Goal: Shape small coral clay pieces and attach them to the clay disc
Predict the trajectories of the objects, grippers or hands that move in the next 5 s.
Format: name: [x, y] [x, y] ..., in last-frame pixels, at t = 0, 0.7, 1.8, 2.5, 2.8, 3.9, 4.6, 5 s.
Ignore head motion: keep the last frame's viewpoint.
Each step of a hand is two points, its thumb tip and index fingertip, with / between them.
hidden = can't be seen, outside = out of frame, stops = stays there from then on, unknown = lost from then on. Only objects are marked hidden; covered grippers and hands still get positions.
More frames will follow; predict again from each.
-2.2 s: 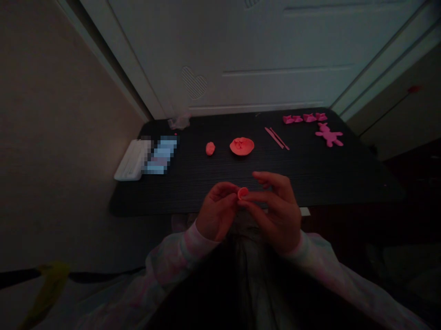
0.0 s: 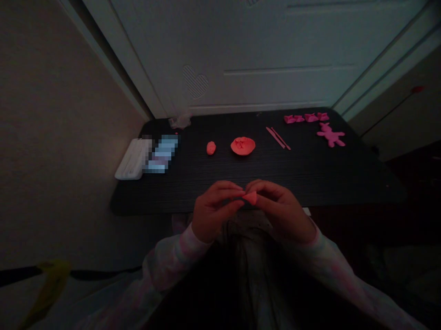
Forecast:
small coral clay petal: [250, 197] [247, 197] [241, 193] [239, 191] [246, 174] [248, 140] stops
left hand: [241, 203]/[245, 194] [238, 202]/[246, 193] [234, 195]/[241, 189] [236, 195]/[239, 191] [232, 181]/[235, 171] [234, 149]/[236, 142] [228, 146]/[229, 133] [217, 148]/[211, 144]
right hand: [248, 199]/[249, 199] [244, 198]/[245, 199] [240, 192]/[242, 194] [245, 192]/[244, 192] [251, 171]/[250, 175] [252, 139]/[251, 139] [257, 135]/[256, 132] [265, 130]/[263, 127]

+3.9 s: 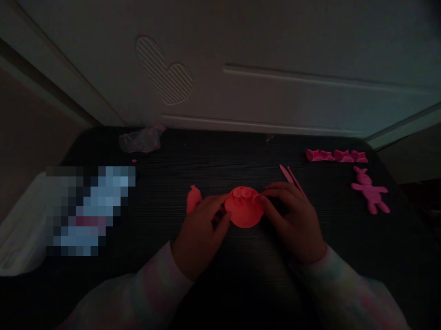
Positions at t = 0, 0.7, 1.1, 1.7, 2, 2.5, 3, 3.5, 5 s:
coral clay lump: [194, 198] [194, 198] [192, 200] [242, 273] [236, 272] [235, 275] [174, 240] [186, 204] [180, 194]
small coral clay ball: hidden hidden hidden hidden hidden [309, 225] [366, 199] [296, 215] [277, 220]
left hand: [230, 214]/[234, 196] [221, 213]/[224, 188] [201, 207]/[192, 191] [252, 294]/[253, 283] [251, 279]/[247, 280] [253, 291]/[234, 284] [177, 222]/[185, 250] [200, 201]/[201, 182] [194, 191]/[196, 168]
right hand: [262, 200]/[260, 197] [273, 196]/[270, 189] [289, 194]/[286, 187] [250, 286]/[241, 269] [250, 278]/[245, 271] [299, 226]/[300, 222] [361, 188]/[368, 195] [296, 216]/[299, 207] [279, 218]/[277, 205]

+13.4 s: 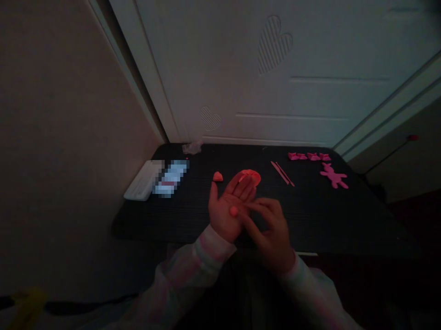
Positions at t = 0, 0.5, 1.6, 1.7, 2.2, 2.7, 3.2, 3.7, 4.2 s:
small coral clay ball: [234, 211] [246, 209] [249, 220] [253, 220] [263, 210] [251, 205] [260, 207] [267, 201] [263, 213]
tiny coral clay scrap: hidden hidden hidden [244, 216] [219, 193] [229, 195] [232, 200] [216, 187] hidden
left hand: [216, 181]/[241, 175] [246, 196]/[247, 186] [249, 221]/[246, 216] [246, 218]/[241, 214] [219, 192]/[222, 194] [230, 194]/[230, 192] [234, 201]/[231, 201] [216, 189]/[219, 187] [217, 189]/[217, 182]
right hand: [243, 216]/[242, 206] [247, 214]/[246, 207] [248, 223]/[248, 222] [250, 222]/[253, 221] [263, 211]/[260, 202] [250, 207]/[248, 198] [261, 202]/[260, 201] [268, 198]/[263, 192] [266, 201]/[256, 195]

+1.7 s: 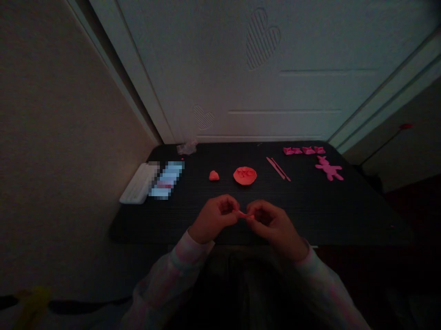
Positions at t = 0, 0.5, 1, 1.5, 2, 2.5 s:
small coral clay ball: [249, 217] [259, 206] [247, 202] [256, 204] [262, 197] [259, 210]
tiny coral clay scrap: [240, 214] [215, 193] [225, 194] [229, 199] [213, 186] hidden
left hand: [242, 216]/[237, 212] [216, 191]/[219, 193] [227, 192]/[226, 190] [230, 200]/[228, 199] [213, 188]/[215, 187] [213, 188]/[214, 181]
right hand: [246, 220]/[249, 219] [259, 208]/[256, 199] [247, 204]/[244, 196] [257, 199]/[256, 198] [263, 195]/[258, 189] [261, 198]/[251, 192]

